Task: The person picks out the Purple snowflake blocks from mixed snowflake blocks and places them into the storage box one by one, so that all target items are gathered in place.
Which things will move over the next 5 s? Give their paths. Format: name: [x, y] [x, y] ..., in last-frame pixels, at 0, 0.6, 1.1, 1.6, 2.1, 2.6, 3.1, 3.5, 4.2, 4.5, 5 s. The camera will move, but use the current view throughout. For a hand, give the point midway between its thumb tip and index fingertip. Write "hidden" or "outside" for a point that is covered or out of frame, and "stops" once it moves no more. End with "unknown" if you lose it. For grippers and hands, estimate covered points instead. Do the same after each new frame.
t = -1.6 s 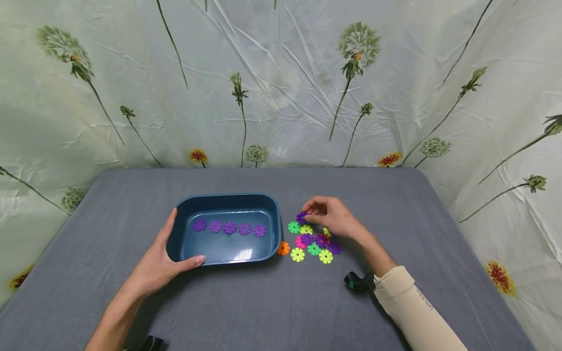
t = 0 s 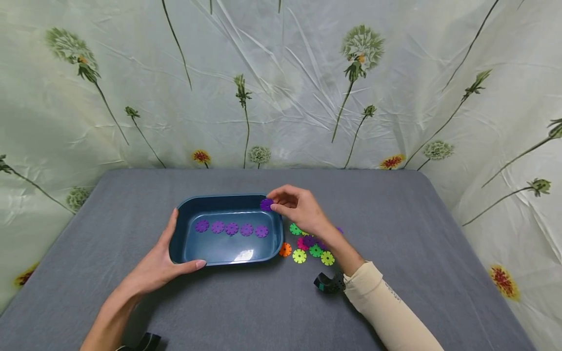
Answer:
purple snowflake block: [267, 205] [251, 209] [238, 216] [229, 225] [219, 232] [209, 239] [202, 246] [197, 251] stops
right hand: [267, 204] [251, 207] [236, 216] [228, 224] [217, 231] [206, 238] [199, 244] [197, 245] [212, 231] [219, 225] [232, 218]

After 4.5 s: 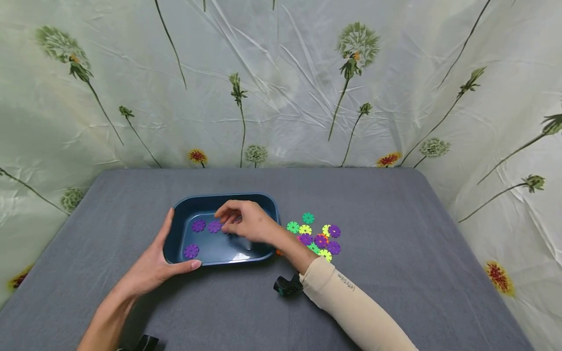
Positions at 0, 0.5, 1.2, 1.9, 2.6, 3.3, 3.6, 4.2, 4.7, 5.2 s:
right hand: [216, 224] [228, 218] [245, 209] [269, 202] [288, 201] [305, 206] [311, 209] [324, 218] [329, 228] [329, 230]

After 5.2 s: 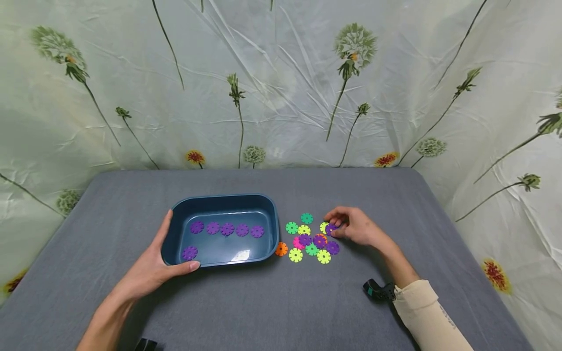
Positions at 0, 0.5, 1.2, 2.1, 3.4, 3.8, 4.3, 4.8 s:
purple snowflake block: [331, 229] [324, 227] [306, 213] [283, 210] [251, 214] [241, 217] [228, 225] [220, 231]
right hand: [327, 230] [323, 225] [306, 213] [283, 209] [250, 213] [240, 216] [226, 225] [219, 230]

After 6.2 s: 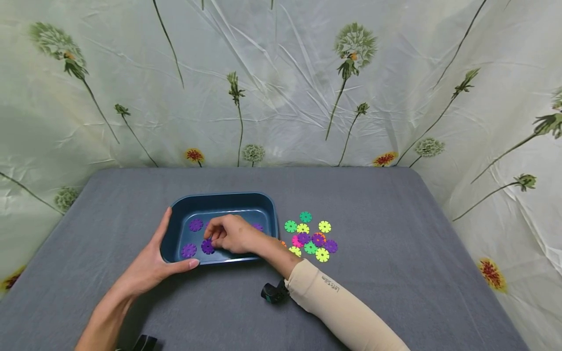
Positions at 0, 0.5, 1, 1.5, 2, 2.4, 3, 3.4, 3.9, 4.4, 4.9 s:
right hand: [205, 245] [210, 239] [220, 230] [232, 222] [242, 215] [252, 212] [264, 209] [275, 209] [288, 214] [295, 221] [298, 233]

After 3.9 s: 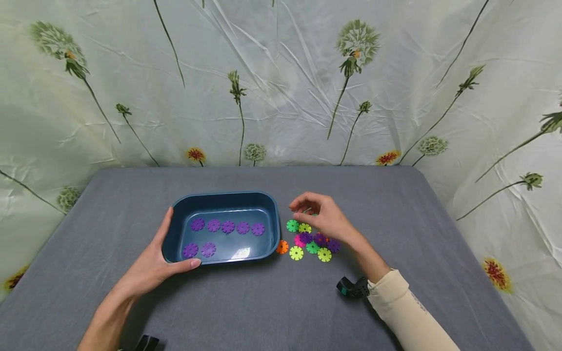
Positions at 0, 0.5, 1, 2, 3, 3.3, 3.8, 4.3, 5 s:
purple snowflake block: [306, 237] [306, 237] [306, 237] [307, 236] [296, 221] [291, 218] [283, 214] [272, 212] [258, 212]
right hand: [290, 214] [297, 221] [300, 233] [301, 236] [294, 222] [291, 218] [283, 213] [272, 211] [257, 211]

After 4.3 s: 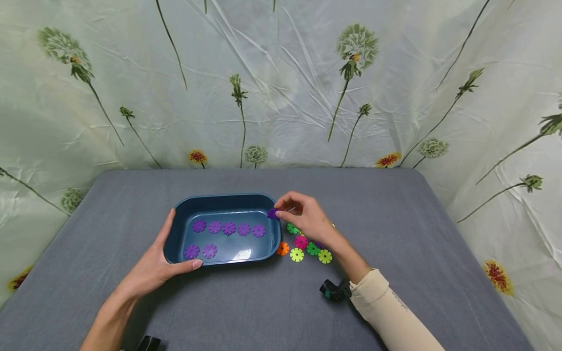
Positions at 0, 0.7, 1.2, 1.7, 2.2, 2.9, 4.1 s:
purple snowflake block: [272, 214] [259, 214] [246, 220] [237, 227] [231, 235] [227, 243] [226, 250]
right hand: [273, 213] [258, 212] [243, 219] [236, 225] [229, 233] [224, 242] [227, 228]

